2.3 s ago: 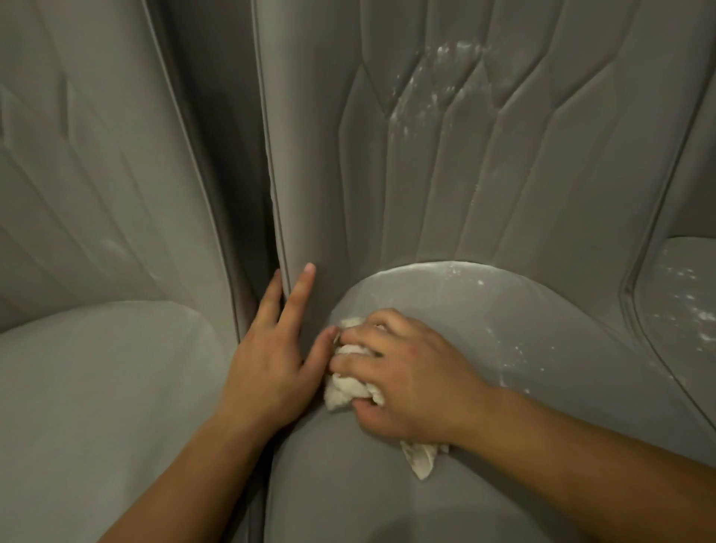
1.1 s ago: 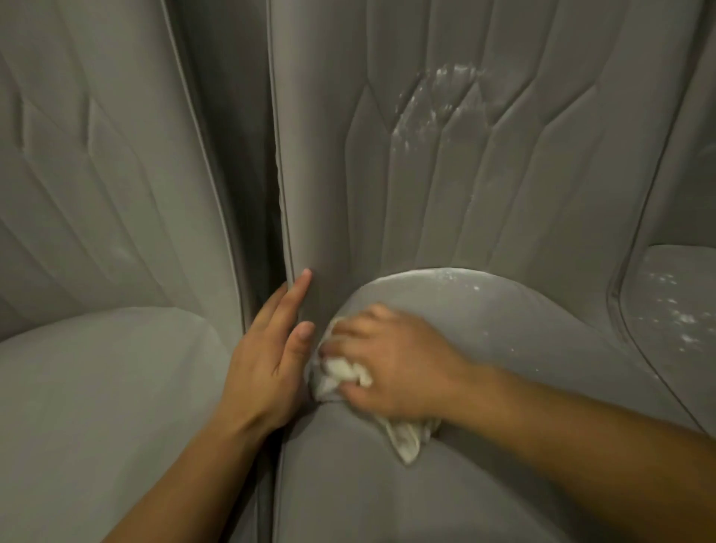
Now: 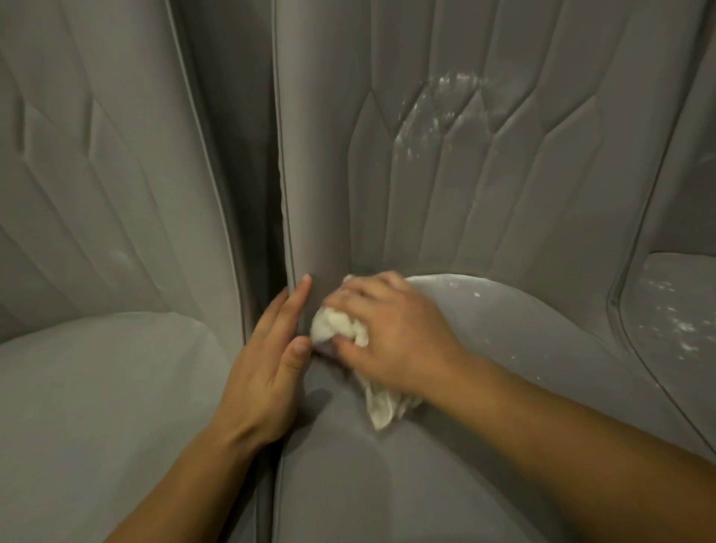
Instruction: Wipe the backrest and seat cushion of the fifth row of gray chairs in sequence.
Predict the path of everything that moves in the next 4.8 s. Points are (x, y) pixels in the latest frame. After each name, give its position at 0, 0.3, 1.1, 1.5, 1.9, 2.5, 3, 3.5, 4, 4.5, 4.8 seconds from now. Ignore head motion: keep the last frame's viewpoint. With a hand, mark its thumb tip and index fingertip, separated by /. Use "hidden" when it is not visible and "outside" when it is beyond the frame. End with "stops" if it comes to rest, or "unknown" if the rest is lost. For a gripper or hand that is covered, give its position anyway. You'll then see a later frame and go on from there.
white cleaning cloth: (345, 331) (373, 307) (352, 331) (440, 286) (448, 303) (497, 305) (505, 88) (402, 173) outside (485, 99) (480, 54)
left hand: (303, 332)/(306, 278) (302, 335)/(301, 278) (324, 347)/(309, 277) (342, 364)/(327, 296) (347, 356)/(307, 276) (316, 22)/outside (338, 52)/outside (339, 54)/outside (343, 59)/outside (363, 109)/outside (363, 108)/outside
right hand: (335, 340)/(327, 303) (371, 309)/(362, 283) (351, 339)/(341, 307) (442, 287)/(437, 268) (443, 307)/(437, 282) (498, 318)/(497, 294) (510, 104)/(521, 56) (398, 209)/(389, 167) (409, 4)/outside (473, 129)/(484, 80) (457, 84)/(481, 39)

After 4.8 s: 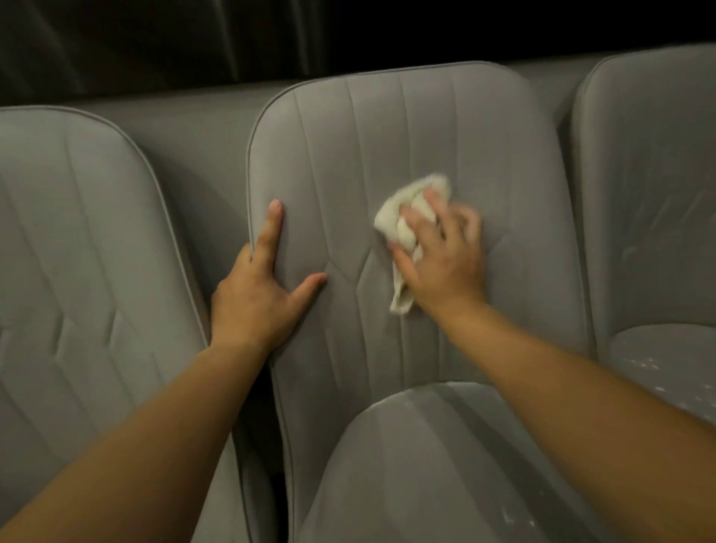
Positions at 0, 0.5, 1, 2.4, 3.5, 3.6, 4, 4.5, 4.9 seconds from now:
white cleaning cloth: (407, 218) (424, 198) (403, 347) (395, 422) (427, 405) (383, 427) (425, 414) (372, 437) (435, 403)
left hand: (323, 274)/(271, 197) (320, 271)/(271, 199) (325, 278)/(269, 202) (364, 480)/(323, 414) (381, 499)/(317, 414) (380, 501)/(317, 416) stops
right hand: (396, 240)/(405, 209) (417, 213)/(427, 182) (391, 351)/(388, 326) (380, 413)/(384, 397) (413, 402)/(418, 382) (369, 430)/(371, 402) (412, 398)/(426, 391) (363, 428)/(361, 410) (418, 406)/(431, 382)

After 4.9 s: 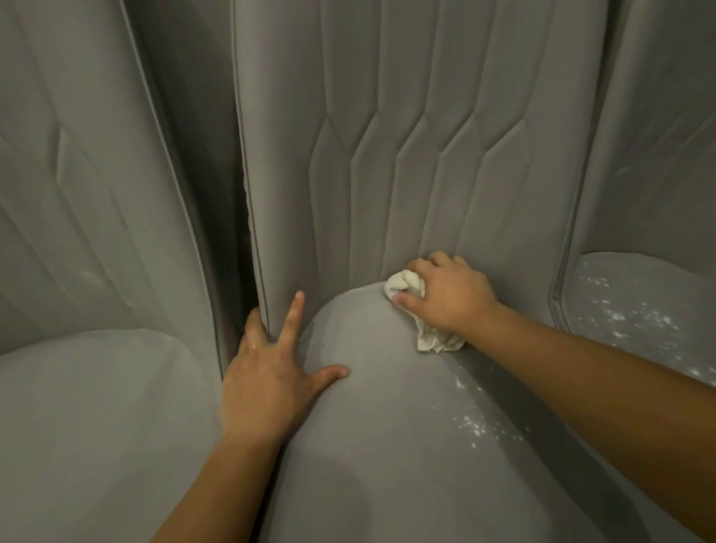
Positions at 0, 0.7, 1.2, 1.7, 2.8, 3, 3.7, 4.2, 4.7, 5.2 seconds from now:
white cleaning cloth: (409, 293) (424, 295) (364, 313) (447, 312) (420, 295) (416, 305) (396, 330) (470, 328) (498, 359) (494, 411)
left hand: (351, 366)/(296, 287) (349, 367)/(296, 288) (350, 365)/(295, 287) (348, 366)/(293, 287) (350, 366)/(292, 286) (348, 364)/(292, 287) (353, 370)/(294, 288) (359, 382)/(294, 290) (363, 392)/(294, 297) (389, 428)/(350, 337)
right hand: (394, 293)/(408, 276) (396, 272)/(399, 269) (330, 296)/(343, 284) (427, 281)/(442, 275) (404, 290)/(407, 273) (407, 279)/(413, 275) (373, 338)/(383, 293) (457, 329)/(467, 293) (501, 391)/(501, 359) (510, 454)/(480, 398)

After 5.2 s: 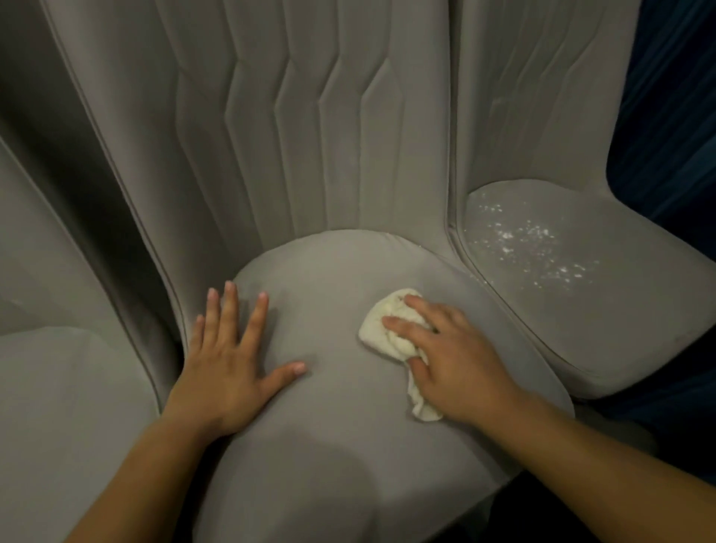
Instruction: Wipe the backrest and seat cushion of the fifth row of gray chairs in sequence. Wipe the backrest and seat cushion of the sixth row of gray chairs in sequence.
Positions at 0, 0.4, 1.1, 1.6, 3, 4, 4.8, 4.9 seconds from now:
white cleaning cloth: (396, 329) (379, 265) (415, 312) (248, 297) (225, 424) outside outside (704, 177)
left hand: (301, 360)/(262, 292) (315, 347)/(279, 294) (257, 415)/(241, 353) (175, 413)/(129, 369) (185, 415)/(132, 380) (307, 295)/(196, 153) outside/(621, 73) (674, 121)/(574, 114)
right hand: (410, 360)/(385, 322) (377, 282)/(375, 251) (410, 327)/(405, 301) (239, 308)/(234, 281) (213, 427)/(219, 395) outside outside/(701, 143) (704, 170)/(654, 156)

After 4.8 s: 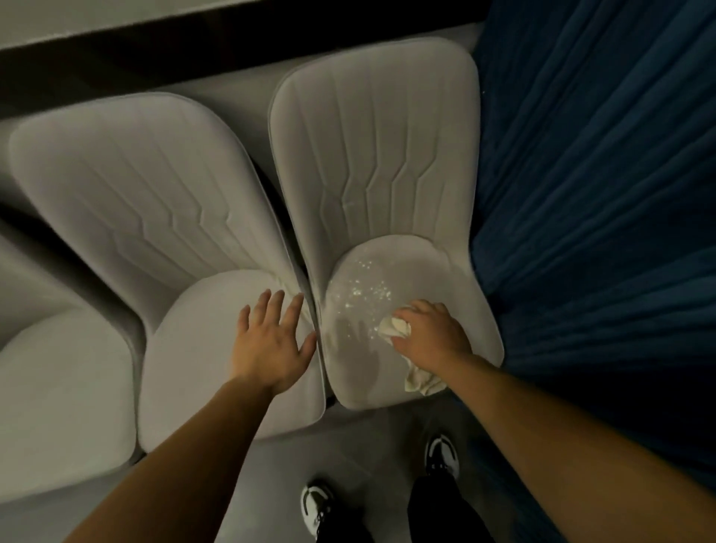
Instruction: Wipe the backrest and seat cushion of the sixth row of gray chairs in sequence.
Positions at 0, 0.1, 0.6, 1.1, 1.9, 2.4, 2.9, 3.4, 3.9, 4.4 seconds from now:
white cleaning cloth: (401, 338) (387, 329) (343, 269) (336, 290) (334, 285) (337, 286) (337, 287) (355, 296) (338, 321) (343, 305)
left hand: (317, 326)/(298, 289) (320, 320)/(301, 287) (327, 321)/(310, 293) (324, 304)/(306, 286) (326, 303)/(318, 277) (329, 301)/(320, 273) (333, 293)/(323, 263) (338, 299)/(325, 265) (331, 290)/(326, 266) (330, 290)/(326, 265)
right hand: (390, 336)/(393, 309) (377, 329)/(380, 302) (339, 275)/(341, 253) (330, 295)/(327, 281) (328, 289)/(329, 277) (330, 290)/(330, 278) (331, 292)/(329, 278) (349, 300)/(347, 286) (334, 326)/(330, 317) (326, 307)/(328, 299)

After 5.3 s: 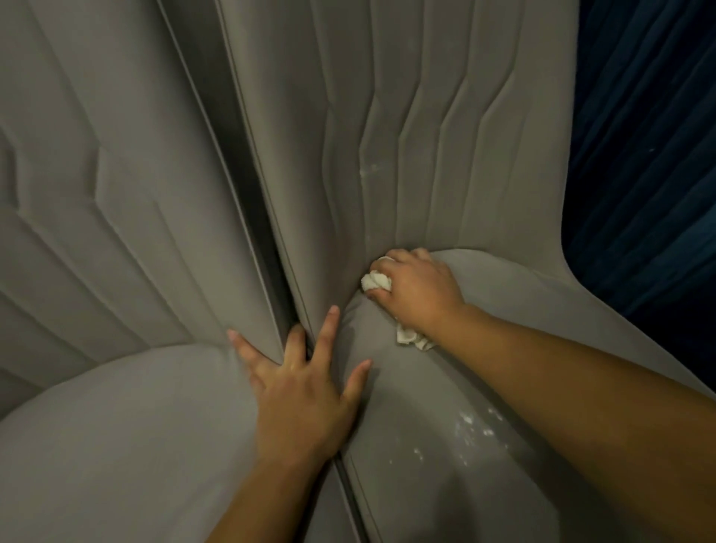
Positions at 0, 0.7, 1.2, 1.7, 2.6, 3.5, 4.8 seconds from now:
white cleaning cloth: (380, 287) (461, 333) (494, 370) (482, 373) (457, 374) (473, 292) outside
left hand: (365, 354)/(328, 301) (377, 370)/(330, 304) (378, 371)/(330, 303) (370, 363)/(333, 309) outside (281, 21)/outside (286, 5)/outside
right hand: (365, 288)/(372, 271) (440, 334)/(445, 303) (477, 376)/(476, 342) (477, 383)/(474, 359) (462, 400)/(463, 378) (457, 282)/(461, 252) outside

